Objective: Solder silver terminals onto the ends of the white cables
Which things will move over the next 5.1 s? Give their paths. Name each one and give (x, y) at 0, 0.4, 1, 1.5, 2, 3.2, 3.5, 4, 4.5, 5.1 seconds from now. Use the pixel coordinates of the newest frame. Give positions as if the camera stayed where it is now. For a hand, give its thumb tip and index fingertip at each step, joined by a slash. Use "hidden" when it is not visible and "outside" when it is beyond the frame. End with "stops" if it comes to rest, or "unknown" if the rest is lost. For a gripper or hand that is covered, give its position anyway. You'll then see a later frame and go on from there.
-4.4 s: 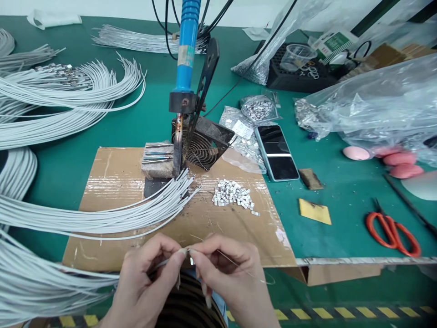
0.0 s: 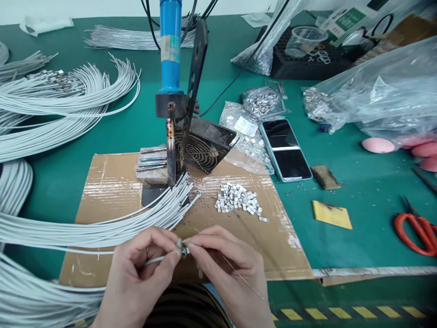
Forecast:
white cable: (154, 261) (154, 257) (154, 240) (148, 221) (147, 212) (146, 199) stops
silver terminal: (186, 250) (185, 247) (185, 229) (180, 207) (174, 199) (173, 190) stops
thin solder wire: (236, 271) (233, 266) (217, 231) (211, 236) (208, 232) (211, 220) stops
left hand: (185, 252)/(180, 260) (182, 249)/(178, 258) (175, 231)/(173, 239) (169, 212)/(165, 220) (169, 200)/(166, 208) (172, 190)/(167, 195) stops
right hand: (188, 243)/(180, 244) (187, 243)/(181, 241) (220, 223)/(202, 209) (196, 215)/(198, 231) (191, 210)/(192, 223) (190, 198)/(194, 212) (190, 199)/(194, 213) (188, 198)/(192, 213) stops

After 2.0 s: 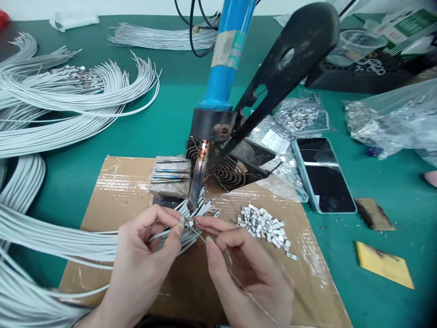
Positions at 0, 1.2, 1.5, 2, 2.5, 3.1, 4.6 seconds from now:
white cable: (158, 235) (160, 221) (159, 221) stops
silver terminal: (190, 222) (191, 212) stops
thin solder wire: (232, 275) (237, 262) stops
left hand: (185, 224)/(181, 234) (189, 213)/(185, 219) (189, 213)/(183, 220) (184, 210)/(182, 222) stops
right hand: (210, 239)/(212, 259) (210, 225)/(215, 245) (210, 227)/(215, 248) (209, 226)/(214, 247) stops

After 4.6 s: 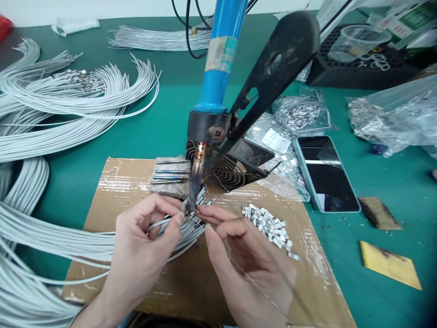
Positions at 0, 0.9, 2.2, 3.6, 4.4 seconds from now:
white cable: (157, 224) (157, 226) (158, 227) (157, 229) (160, 247)
silver terminal: (190, 213) (191, 214) (191, 214) (192, 217) (191, 230)
thin solder wire: (237, 265) (237, 265) (237, 266) (237, 268) (256, 290)
left hand: (185, 213)/(182, 222) (183, 214)/(182, 223) (187, 217)/(185, 225) (184, 215)/(184, 225) (184, 230)/(182, 241)
right hand: (208, 226)/(211, 245) (208, 224)/(209, 244) (205, 227)/(206, 243) (204, 224)/(202, 235) (292, 231)/(262, 231)

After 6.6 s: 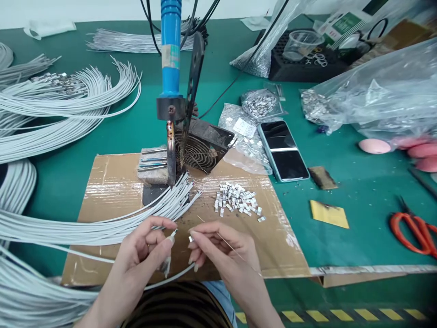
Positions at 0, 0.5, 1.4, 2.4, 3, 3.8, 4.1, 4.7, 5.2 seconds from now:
white cable: (163, 243) (160, 252) (157, 260) (152, 249) (152, 248) (159, 256) (157, 251) (154, 253) (153, 253)
silver terminal: (190, 239) (180, 246) (186, 255) (183, 241) (187, 246) (192, 252) hidden hidden hidden
thin solder wire: (229, 244) (222, 254) (228, 259) (223, 249) (222, 250) (233, 253) (228, 250) (223, 263) (228, 266)
left hand: (172, 230)/(173, 229) (179, 236)/(170, 259) (180, 248)/(174, 267) (180, 236)/(172, 242) (179, 236)/(172, 242) (181, 248)/(178, 257) (181, 242)/(175, 251) (184, 244)/(171, 252) (184, 247)/(170, 254)
right hand: (189, 231)/(189, 235) (177, 241)/(172, 243) (176, 262)/(181, 259) (183, 235)/(176, 237) (206, 234)/(193, 227) (191, 242)/(182, 256) (198, 241)/(180, 232) (183, 246)/(170, 242) (191, 244)/(177, 243)

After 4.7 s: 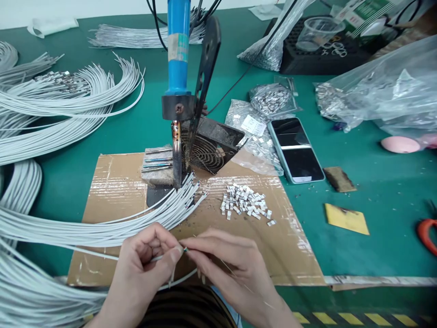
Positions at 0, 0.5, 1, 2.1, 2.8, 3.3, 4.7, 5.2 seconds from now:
silver terminal: hidden hidden (185, 253) (202, 243) (193, 252) (194, 251) (199, 242) (190, 242)
thin solder wire: (232, 272) (238, 276) (230, 264) (243, 271) (239, 272) (240, 270) (243, 263) (241, 260)
right hand: (189, 251)/(175, 247) (197, 250)/(183, 249) (186, 246)/(177, 242) (204, 243)/(194, 231) (193, 247)/(185, 246) (194, 245)/(189, 243) (200, 239)/(195, 239) (192, 234)/(186, 233)

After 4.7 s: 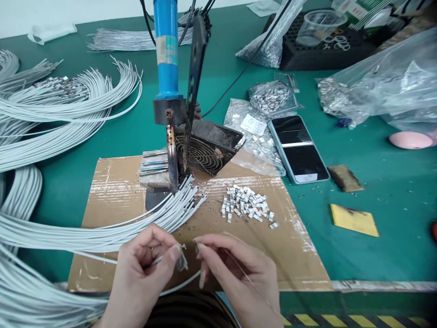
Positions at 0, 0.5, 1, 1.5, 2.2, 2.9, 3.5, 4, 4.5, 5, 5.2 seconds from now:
white cable: (157, 261) (160, 257) (161, 251) (155, 230) (155, 214) (154, 212) (153, 207) stops
silver terminal: (197, 248) (189, 248) (193, 241) (183, 218) (179, 200) (179, 198) (178, 194) stops
thin solder wire: (242, 271) (240, 267) (236, 267) (217, 238) (214, 229) stops
left hand: (189, 248)/(176, 256) (190, 250)/(179, 258) (188, 244)/(179, 251) (176, 222)/(172, 229) (175, 205)/(172, 211) (174, 202)/(171, 208) (173, 198)/(172, 203) (171, 197)/(170, 203) (170, 196)/(169, 202) (172, 202)/(171, 203) (169, 197)/(168, 202)
right hand: (198, 244)/(194, 245) (190, 239)/(184, 239) (204, 234)/(189, 227) (218, 220)/(217, 246) (199, 209)/(200, 224) (196, 208)/(198, 223) (197, 205)/(199, 221) (197, 206)/(200, 222) (196, 204)/(198, 220) stops

